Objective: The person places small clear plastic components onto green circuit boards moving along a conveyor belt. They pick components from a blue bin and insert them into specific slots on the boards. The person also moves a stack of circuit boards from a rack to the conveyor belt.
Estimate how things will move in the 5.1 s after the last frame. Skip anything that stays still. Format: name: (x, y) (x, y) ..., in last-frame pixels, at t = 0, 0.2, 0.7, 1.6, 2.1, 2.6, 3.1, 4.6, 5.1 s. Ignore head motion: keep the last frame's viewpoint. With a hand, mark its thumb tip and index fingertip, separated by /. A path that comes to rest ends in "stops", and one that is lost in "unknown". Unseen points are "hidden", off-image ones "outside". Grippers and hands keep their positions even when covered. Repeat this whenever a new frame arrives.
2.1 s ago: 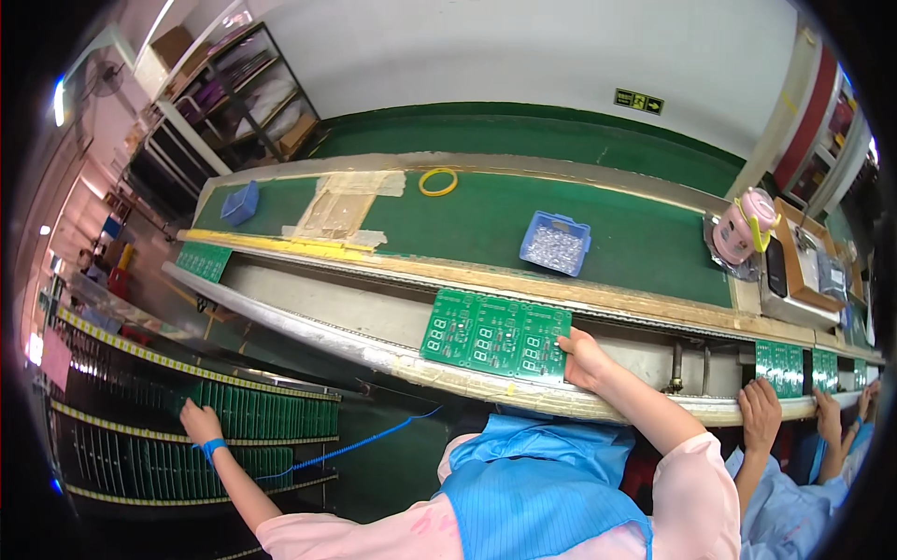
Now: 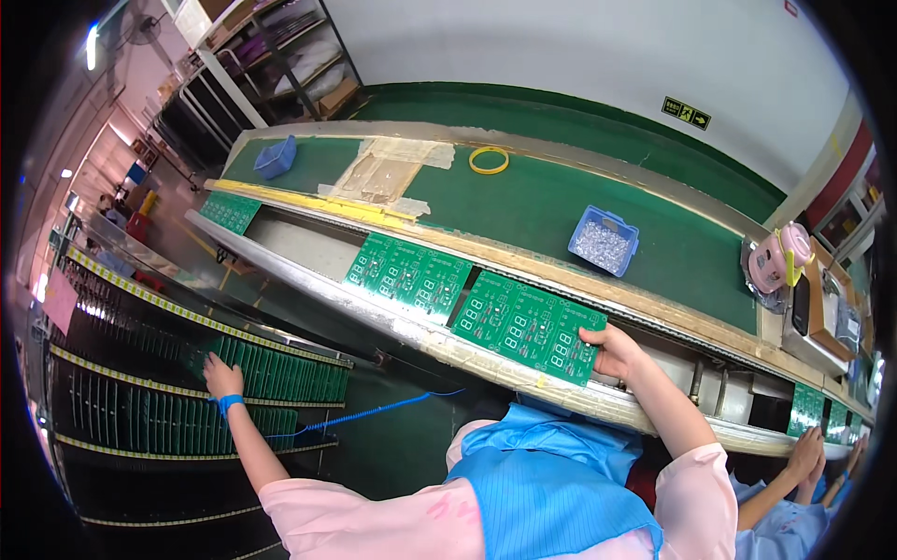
green circuit board: (408, 274) (408, 274) (408, 274) (361, 259) (343, 253) stops
green circuit board: (530, 328) (531, 324) (526, 319) (467, 298) (446, 287) stops
green circuit board: (213, 351) (216, 350) (225, 355) (255, 389) (499, 371) (568, 342) (569, 340) (424, 277) (424, 277)
green circuit board: hidden hidden hidden hidden hidden hidden (203, 360) (496, 350) (546, 327)
left hand: (228, 365)/(205, 349) (225, 374)/(213, 357) (231, 394)/(219, 366) (262, 416)/(256, 412) (482, 428)/(492, 414) (229, 354)/(203, 335) (226, 368)/(209, 354) (387, 387)/(373, 369) (249, 372)/(224, 358)
right hand: (579, 331)/(568, 323) (580, 327)/(570, 318) (577, 322)/(566, 314) (516, 296)/(514, 308) (559, 383)/(547, 356) (619, 342)/(606, 330) (623, 341)/(612, 328) (564, 355)/(552, 340) (600, 322)/(589, 318)

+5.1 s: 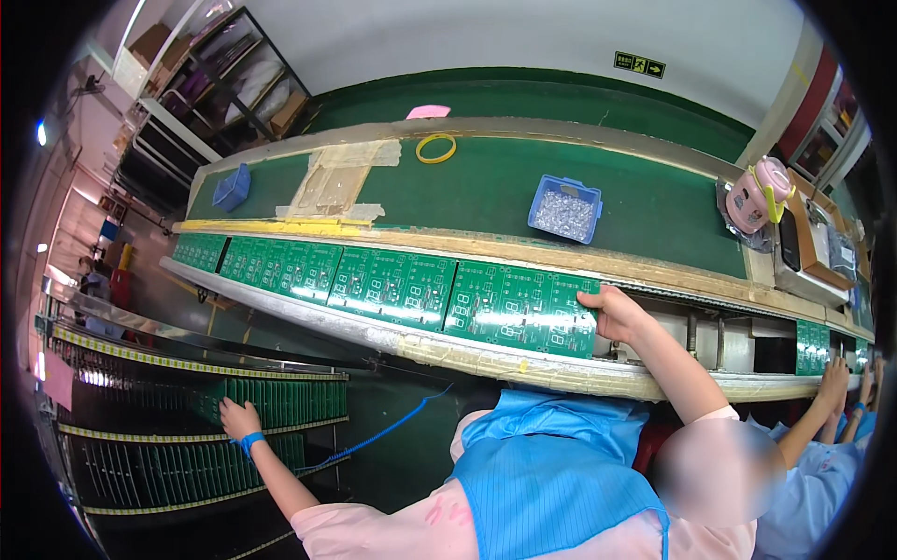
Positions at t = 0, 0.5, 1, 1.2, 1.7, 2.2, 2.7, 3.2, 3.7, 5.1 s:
green circuit board: (245, 259) (242, 258) (212, 260) (228, 250) (231, 249) stops
green circuit board: (297, 267) (292, 270) (259, 273) (278, 259) (295, 244) stops
green circuit board: (391, 286) (377, 285) (347, 282) (360, 277) (388, 282) stops
green circuit board: (521, 308) (515, 304) (482, 298) (488, 301) (488, 294) (475, 286) (465, 305) (497, 303) stops
green circuit board: (213, 405) (214, 404) (211, 405) (231, 393) (403, 341) (641, 299) (617, 338) (633, 331) stops
left hand: (247, 406)/(221, 397) (241, 408)/(218, 398) (233, 398)/(216, 397) (249, 413)/(229, 394) (412, 411)/(414, 412) (569, 338)/(585, 295) (560, 324)/(557, 283) (546, 246)/(557, 231) (591, 249)/(589, 239) (635, 319)/(643, 313)
right hand: (578, 292)/(567, 289) (574, 296)/(582, 312) (553, 305)/(560, 309) (545, 311)/(552, 321) (472, 397)/(465, 330) (687, 315)/(678, 304) (663, 320)/(653, 319) (662, 281)/(668, 279) (620, 246)/(611, 235) (675, 303)/(675, 296)

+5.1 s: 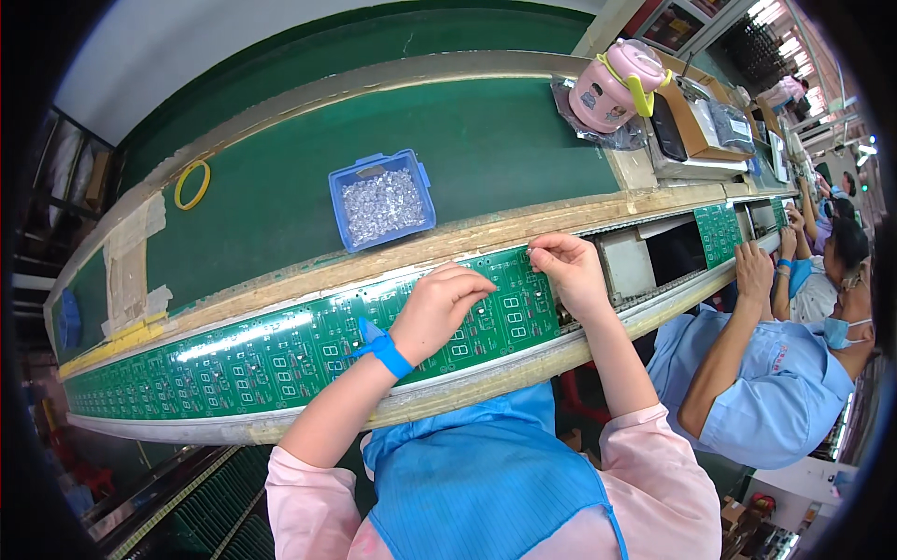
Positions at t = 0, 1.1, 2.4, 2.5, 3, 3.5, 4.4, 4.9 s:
small clear plastic component: (496, 290) (496, 282) (478, 276) (472, 276) hidden hidden hidden hidden
left hand: (483, 297)/(490, 287) (474, 301)/(495, 284) (469, 282)/(470, 272) (466, 281)/(469, 272) (461, 280)/(459, 271) (466, 275)/(462, 262) (478, 268)/(488, 256) (486, 277)/(487, 258)
right hand: (532, 253)/(528, 244) (526, 266)/(523, 257) (480, 228)/(474, 213) (428, 214)/(423, 205) (380, 216)/(382, 213) (369, 198)/(368, 194) (519, 254)/(517, 245) (522, 252)/(517, 241)

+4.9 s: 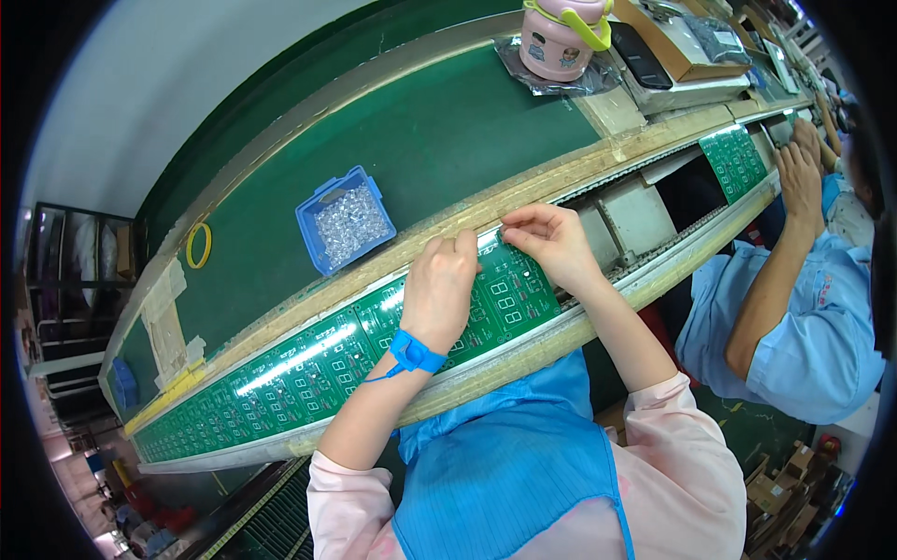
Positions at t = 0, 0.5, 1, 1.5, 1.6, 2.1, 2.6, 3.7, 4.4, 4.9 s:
small clear plastic component: (502, 228) (497, 248) (499, 236) (497, 238) (496, 240) (498, 241) (498, 244) hidden hidden hidden
small clear plastic component: hidden hidden hidden hidden (441, 247) (460, 263) (466, 270) (467, 263) hidden hidden
left hand: (473, 266)/(468, 247) (351, 230)/(353, 224) (360, 221)/(358, 217) (422, 262)/(419, 251) (436, 268)/(434, 254) (453, 283)/(457, 267) (454, 286)/(461, 270) (460, 268)/(456, 239) (473, 268)/(465, 243) (469, 260)/(472, 234)
right hand: (508, 232)/(501, 220) (504, 251)/(497, 227) (509, 238)/(504, 231) (509, 238)/(503, 233) (508, 240)/(502, 235) (509, 243)/(497, 227) (508, 245)/(494, 228) (385, 200)/(372, 187) (333, 223)/(327, 222) (447, 187)/(439, 179)

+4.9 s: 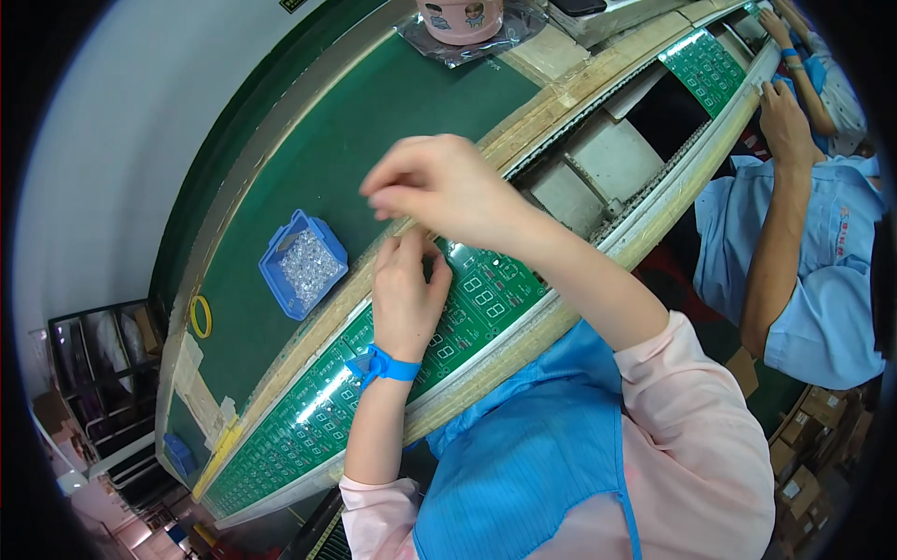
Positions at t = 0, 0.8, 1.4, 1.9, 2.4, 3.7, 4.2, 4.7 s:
small clear plastic component: (366, 199) (470, 229) (487, 227) hidden hidden hidden hidden (477, 236)
left hand: (438, 260)/(432, 235) (440, 266)/(427, 224) (316, 258)/(319, 250) (428, 237)/(420, 238) (475, 194)/(467, 186) (474, 209)/(476, 207) (360, 268)/(354, 263) (323, 260)/(318, 252)
right hand: (378, 203)/(370, 198) (474, 234)/(468, 227) (495, 223)/(490, 210) (491, 177)/(486, 169) (475, 194)/(466, 185) (476, 214)/(465, 200) (500, 222)/(496, 219) (484, 237)/(481, 233)

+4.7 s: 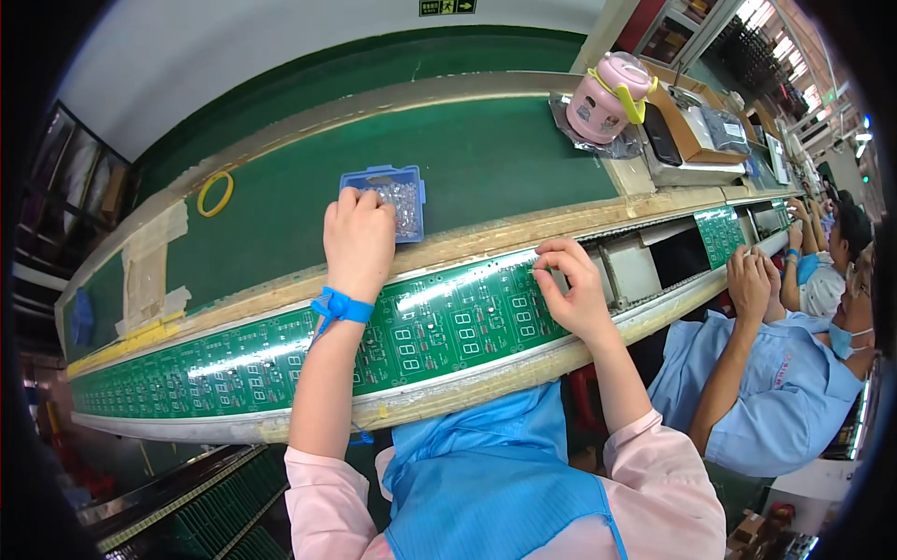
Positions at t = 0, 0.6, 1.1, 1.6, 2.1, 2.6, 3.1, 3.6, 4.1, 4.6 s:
small clear plastic component: (535, 269) (510, 276) (511, 275) (507, 275) hidden hidden hidden hidden hidden hidden
small clear plastic component: hidden hidden hidden hidden (422, 241) (414, 259) (427, 271) (429, 282) (435, 288) (442, 287)
small clear plastic component: hidden hidden hidden hidden hidden hidden (372, 188) (482, 211) (488, 208) (486, 220)
left hand: (387, 220)/(385, 211) (398, 217)/(392, 217) (395, 215)/(398, 205) (399, 213)/(401, 203) (406, 254)/(414, 241) (409, 270)/(406, 244) (416, 279)/(415, 262) (414, 287)/(421, 279) (426, 293)/(431, 284) (433, 294)/(441, 282)
right hand: (539, 273)/(541, 268) (518, 279)/(519, 273) (520, 278)/(520, 273) (517, 280)/(517, 274) (513, 279)/(513, 267) (392, 210)/(389, 199) (395, 198)/(386, 188) (493, 218)/(488, 211) (498, 217)/(495, 208) unknown

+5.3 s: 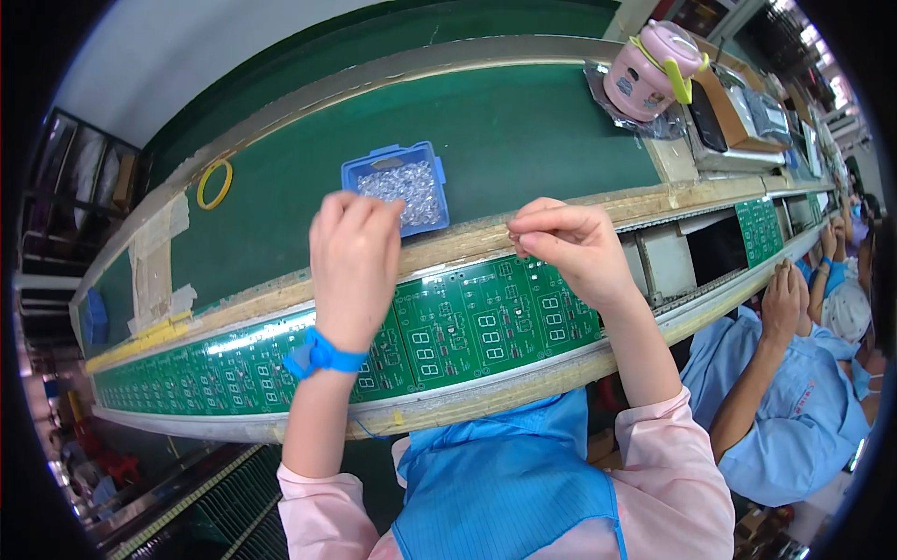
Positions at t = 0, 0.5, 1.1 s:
small clear plastic component: (512, 235) (508, 292) (497, 270)
left hand: (398, 225)/(402, 208) (387, 209)/(389, 206) (425, 265)/(426, 252)
right hand: (522, 242)/(507, 227) (518, 296)/(511, 271) (508, 273)/(495, 256)

